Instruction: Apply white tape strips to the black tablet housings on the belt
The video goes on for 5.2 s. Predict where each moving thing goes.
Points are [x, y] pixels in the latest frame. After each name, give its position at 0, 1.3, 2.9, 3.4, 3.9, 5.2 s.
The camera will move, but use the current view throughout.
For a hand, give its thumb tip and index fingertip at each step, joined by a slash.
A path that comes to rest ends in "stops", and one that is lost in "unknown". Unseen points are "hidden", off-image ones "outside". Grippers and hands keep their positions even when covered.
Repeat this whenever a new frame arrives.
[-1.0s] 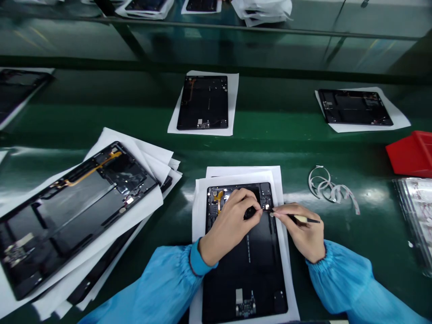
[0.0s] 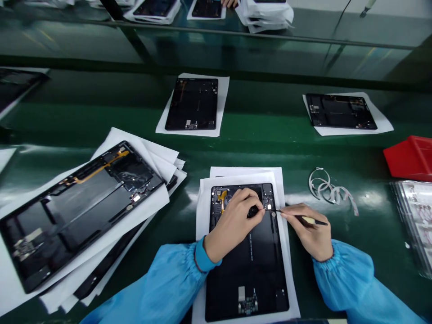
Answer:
black tweezers with yellowish tape: [306, 219] hidden [380, 212] [272, 234] [267, 222] [260, 225]
left hand: [261, 210]/[263, 214] [257, 319]/[263, 306] unknown

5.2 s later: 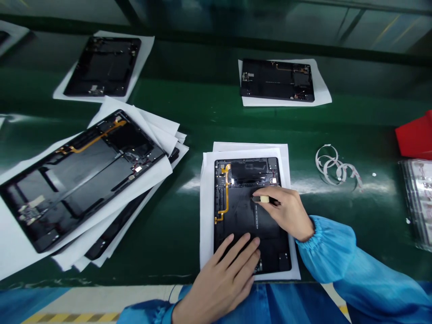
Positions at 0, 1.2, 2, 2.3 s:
black tweezers with yellowish tape: [265, 199] [263, 196] [281, 228] [270, 290]
left hand: [256, 275]/[260, 254] [258, 277]/[260, 253] [249, 208]/[254, 187] [205, 207]/[197, 201]
right hand: [259, 199]/[250, 197] [264, 194]/[252, 195] [266, 217]/[260, 206] [258, 275]/[255, 245]

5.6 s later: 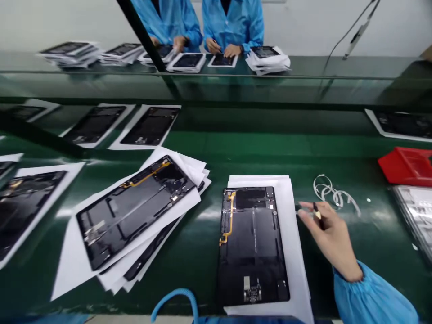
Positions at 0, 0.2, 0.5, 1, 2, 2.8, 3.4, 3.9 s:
black tweezers with yellowish tape: [317, 213] [318, 217] [302, 210] [301, 214] [296, 211] [308, 208] [254, 209] outside
right hand: [301, 212]/[298, 209] [316, 204]/[300, 210] [283, 209]/[284, 210] [282, 211]/[282, 212] [276, 209]/[276, 211] [293, 206]/[292, 211] [256, 214]/[252, 213] [285, 305]/[264, 296]

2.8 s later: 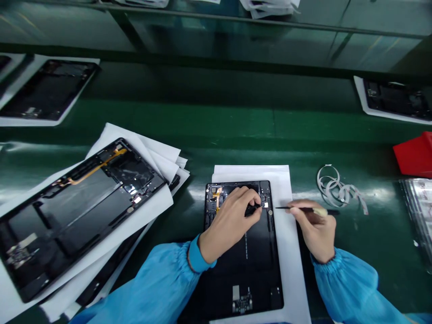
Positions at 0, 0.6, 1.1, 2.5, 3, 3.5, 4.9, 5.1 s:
black tweezers with yellowish tape: [312, 210] [245, 210] outside [375, 206] [273, 242] [264, 219] [257, 222] [257, 220]
white tape backing strip: hidden hidden [248, 291] [361, 184] hidden hidden hidden hidden
left hand: [257, 207]/[259, 207] [232, 264]/[236, 268] [251, 316]/[258, 303] unknown
right hand: [294, 206]/[291, 211] [248, 215]/[242, 214] outside [367, 203]/[362, 204] [257, 244]/[256, 212] [248, 227]/[248, 222] [253, 220]/[242, 220] [257, 219]/[246, 219]

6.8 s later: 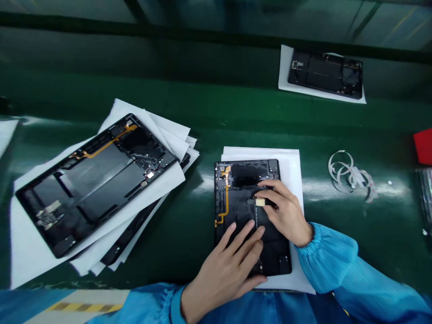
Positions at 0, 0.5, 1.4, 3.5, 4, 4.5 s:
black tweezers with yellowish tape: [261, 202] [281, 191] [269, 221] [312, 203] [326, 194] [336, 189]
black tablet housing on white paper: [325, 74] [325, 74] [325, 74] [294, 65] [261, 206] [259, 214]
left hand: [269, 280]/[261, 246] [264, 256]/[261, 219] [211, 210]/[209, 203] [261, 64]/[258, 69] unknown
right hand: [270, 202]/[254, 198] [274, 190]/[270, 182] [266, 210]/[257, 203] [309, 199]/[299, 197] [303, 187]/[291, 183] [323, 184]/[310, 185]

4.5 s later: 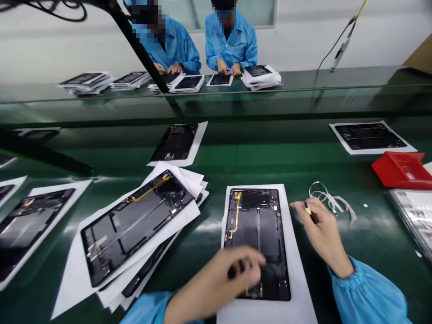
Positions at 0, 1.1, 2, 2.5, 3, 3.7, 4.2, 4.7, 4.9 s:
black tweezers with yellowish tape: [308, 210] [304, 215] [308, 213] [257, 209] [266, 228] [287, 270] [350, 213] [276, 223] [274, 213]
white tape backing strip: hidden hidden hidden hidden [259, 267] [276, 255] [334, 198] hidden hidden
left hand: [261, 250]/[267, 242] [266, 211]/[269, 214] [267, 211]/[270, 212] [244, 248]/[246, 252] [263, 284]/[269, 296] unknown
right hand: [296, 206]/[291, 210] [284, 211]/[283, 213] [291, 210]/[290, 212] [258, 212]/[257, 212] unknown

